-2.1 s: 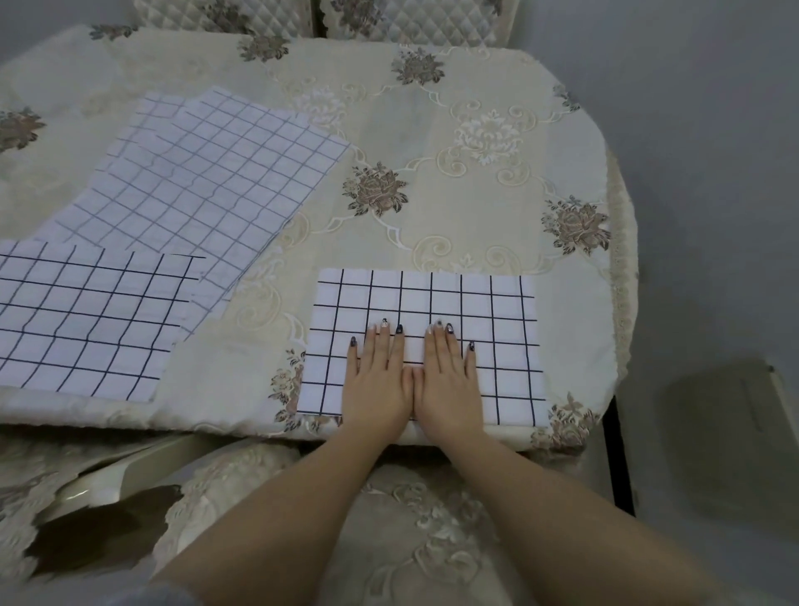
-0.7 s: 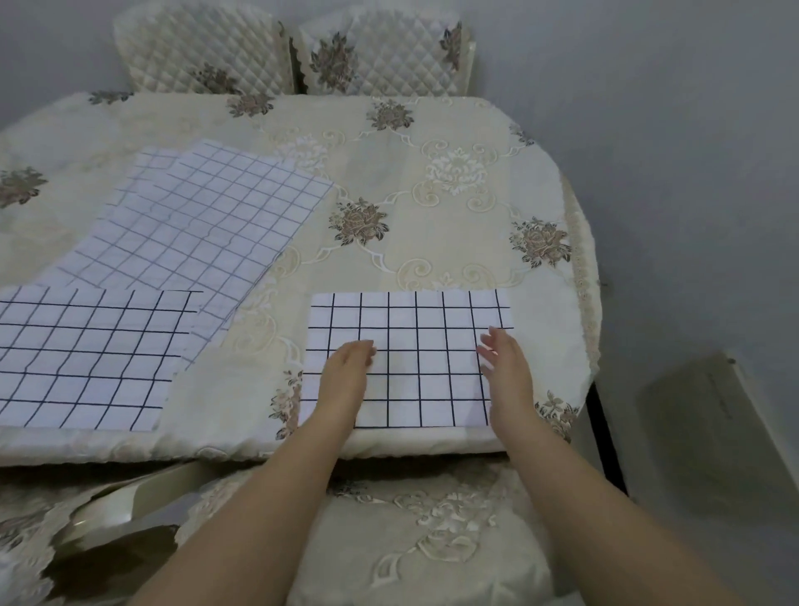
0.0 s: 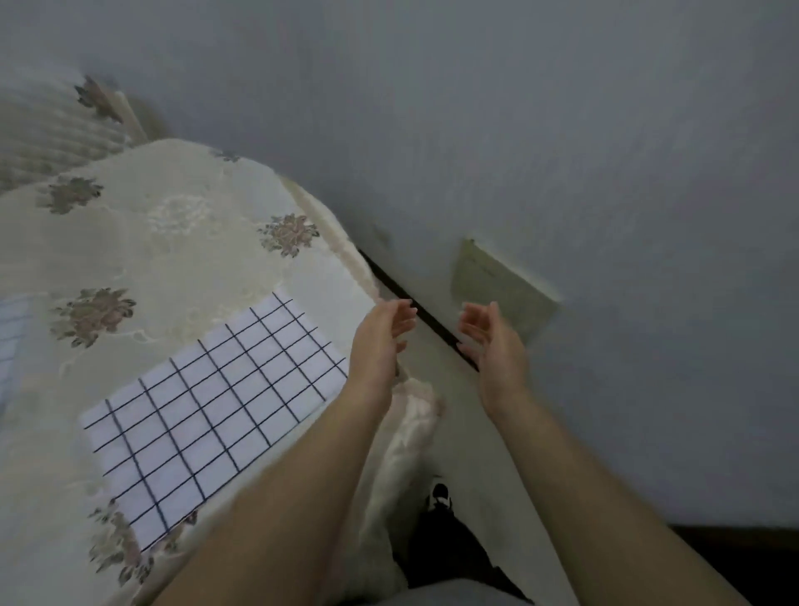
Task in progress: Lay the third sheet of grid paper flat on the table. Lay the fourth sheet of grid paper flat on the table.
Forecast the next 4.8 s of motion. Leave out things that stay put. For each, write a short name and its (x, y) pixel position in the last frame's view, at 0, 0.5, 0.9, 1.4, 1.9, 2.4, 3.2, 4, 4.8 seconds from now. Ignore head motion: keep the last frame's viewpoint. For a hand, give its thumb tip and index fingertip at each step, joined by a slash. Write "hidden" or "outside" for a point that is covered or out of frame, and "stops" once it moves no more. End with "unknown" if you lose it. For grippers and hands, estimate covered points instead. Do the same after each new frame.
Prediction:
white grid paper sheet: (10, 344) (10, 344) (10, 344) (10, 344) (10, 344) (10, 344) (10, 344) (10, 344) outside
left hand: (400, 306)/(417, 306) (552, 313)/(570, 316) (595, 269)/(610, 270) (515, 257)/(525, 253) (435, 232)/(442, 226) (375, 176)/(381, 172) (267, 140)/(270, 140) (141, 212)/(139, 213) (49, 273)/(19, 295)
right hand: (488, 305)/(461, 309) (659, 339)/(632, 335) (698, 278)/(672, 281) (613, 239)/(591, 248) (508, 206)/(500, 214) (438, 149)/(430, 157) (305, 111)/(301, 119) (135, 158)/(136, 170) (54, 267)/(18, 280)

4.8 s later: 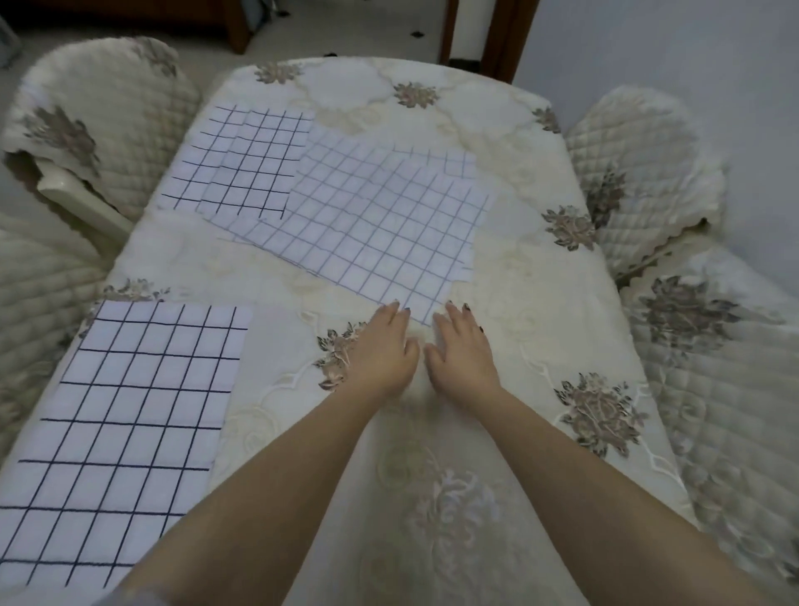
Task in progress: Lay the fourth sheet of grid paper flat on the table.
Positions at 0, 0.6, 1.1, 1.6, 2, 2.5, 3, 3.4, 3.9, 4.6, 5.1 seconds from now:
white grid paper sheet: (353, 225) (370, 234) (371, 308) (406, 403) (420, 453) (433, 487) (418, 439) (414, 435) (426, 461) (450, 540) (413, 510)
left hand: (411, 333)/(404, 304) (420, 348)/(415, 316) (425, 447)/(422, 403) (430, 574)/(420, 512) outside/(425, 583) outside/(422, 592) outside/(418, 585) outside/(433, 590) outside outside (259, 542)/(262, 540)
right hand: (430, 340)/(438, 310) (426, 348)/(428, 316) (431, 461)/(438, 433) (438, 586)/(442, 542) outside (527, 553)/(506, 494) (556, 425)/(523, 387) (547, 400)/(534, 392) (566, 419)/(575, 424) (579, 448)/(562, 448) (501, 387)/(495, 390)

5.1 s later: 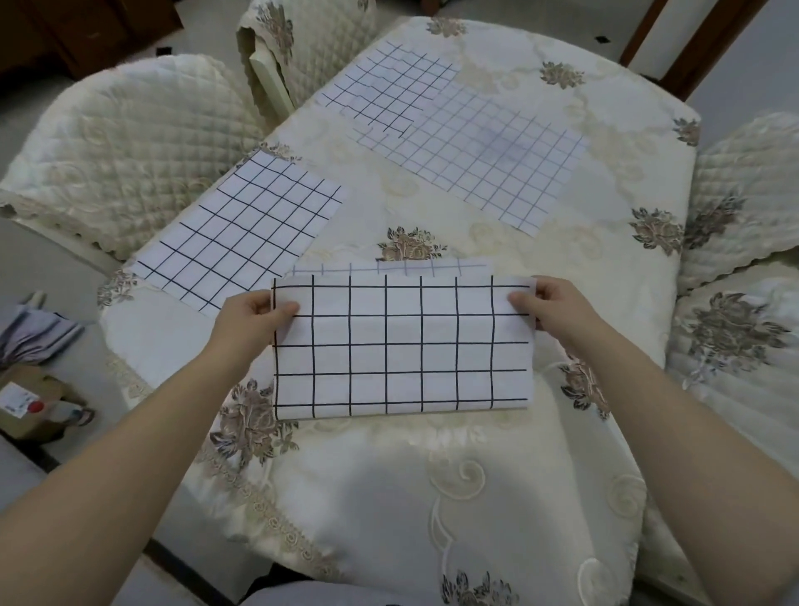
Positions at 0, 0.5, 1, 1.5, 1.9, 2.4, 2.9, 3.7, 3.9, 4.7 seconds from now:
white grid paper sheet: (403, 344) (398, 326) (397, 326) (389, 328) (389, 328) (388, 324) (386, 324) (409, 345) (437, 351) (529, 357)
left hand: (298, 303)/(300, 302) (306, 274)/(300, 290) (301, 269)/(301, 267) (304, 238)/(312, 238) (382, 236)/(383, 245) (392, 253)/(400, 248) (392, 263)/(389, 256) (387, 293)/(382, 288) (407, 302)/(400, 291) (488, 311)/(485, 315)
right hand: (511, 296)/(506, 299) (485, 272)/(489, 277) (491, 258)/(487, 255) (478, 295)/(471, 291) (448, 390)/(447, 379) (410, 402)/(403, 400) (407, 365)/(403, 378) (471, 362)/(468, 360) (501, 359)/(501, 362) (599, 372)/(604, 364)

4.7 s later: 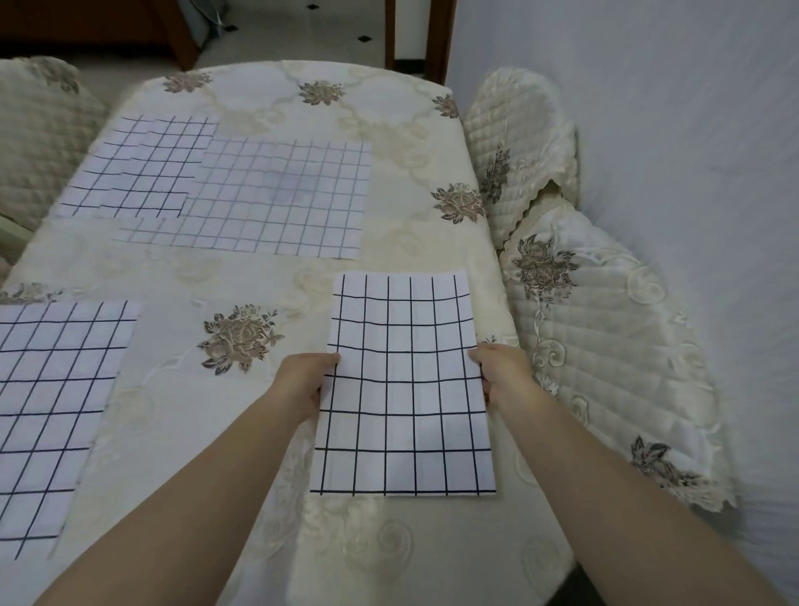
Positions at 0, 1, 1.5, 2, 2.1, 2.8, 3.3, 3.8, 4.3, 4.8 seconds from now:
white grid paper sheet: (403, 379) (435, 374) (436, 367) stops
left hand: (341, 358)/(342, 363) (387, 314)/(389, 311) (432, 306)/(428, 279) (416, 320)/(399, 285) (419, 338)/(404, 301) (428, 415)/(411, 378) (387, 421)/(351, 383) (346, 412)/(351, 397) (355, 409)/(360, 394) (350, 411)/(351, 395)
right hand: (466, 359)/(466, 350) (472, 310)/(469, 299) (438, 298)/(447, 268) (467, 312)/(478, 286) (460, 334)/(469, 308) (447, 409)/(477, 377) (483, 412)/(513, 381) (531, 427)/(523, 408) (525, 433)/(525, 424) (547, 415)/(533, 420)

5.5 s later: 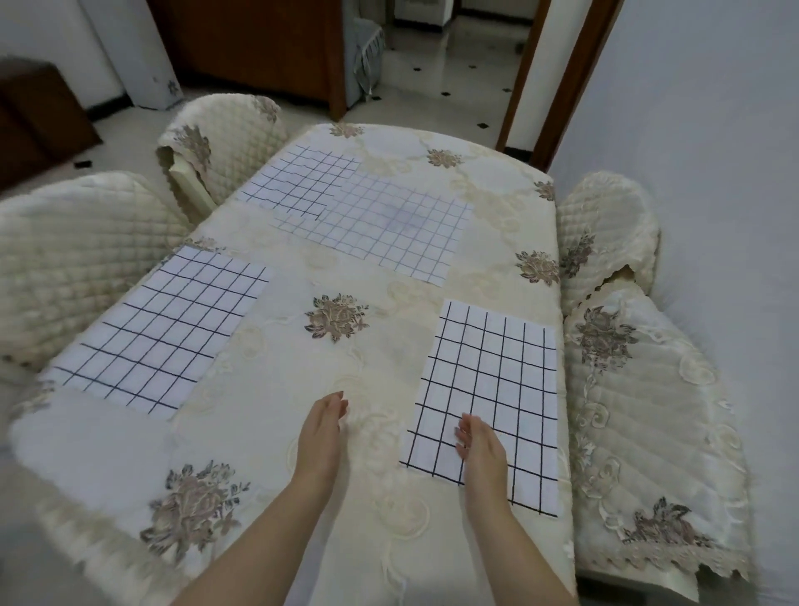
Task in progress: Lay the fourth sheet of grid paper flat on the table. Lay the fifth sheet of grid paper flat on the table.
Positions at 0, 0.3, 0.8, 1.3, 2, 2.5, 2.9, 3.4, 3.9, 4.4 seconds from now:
folded white grid paper sheet: (167, 325) (167, 325) (167, 325) (167, 325) (167, 325) (167, 325) (167, 325) (167, 325) (217, 346) (208, 334)
left hand: (333, 398)/(345, 391) (253, 421)/(267, 411) (49, 513)/(73, 494) outside outside outside/(8, 327) (49, 305)/(65, 304) (75, 323)/(91, 313) (87, 329)/(90, 319) (98, 320)/(103, 310)
right hand: (474, 421)/(458, 416) (396, 410)/(381, 410) (229, 428)/(215, 439) (38, 457)/(27, 464) (7, 417)/outside (111, 333)/(107, 331) (161, 343)/(161, 338) (201, 354)/(218, 354) (195, 376)/(186, 373) (198, 366)/(192, 368)

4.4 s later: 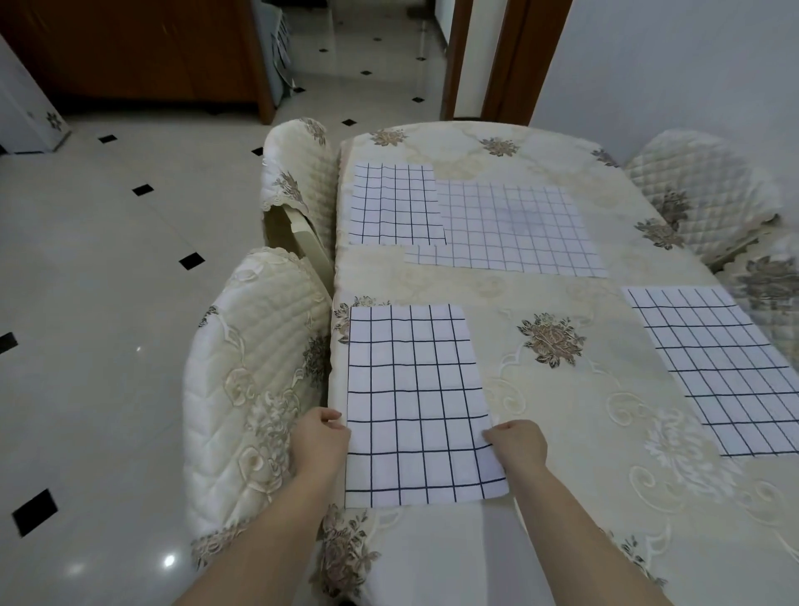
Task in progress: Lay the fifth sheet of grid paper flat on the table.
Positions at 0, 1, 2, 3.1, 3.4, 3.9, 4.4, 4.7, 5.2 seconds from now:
left hand: (340, 429)/(343, 416) (342, 412)/(341, 404) (147, 429)/(170, 412) outside outside outside (66, 153)/(78, 155) (113, 110)/(123, 112) (219, 86)/(227, 91)
right hand: (487, 438)/(494, 442) (485, 412)/(490, 424) (303, 346)/(279, 357) outside outside (72, 220)/(66, 224) (139, 165)/(132, 165) (164, 125)/(160, 125) (249, 109)/(244, 107)

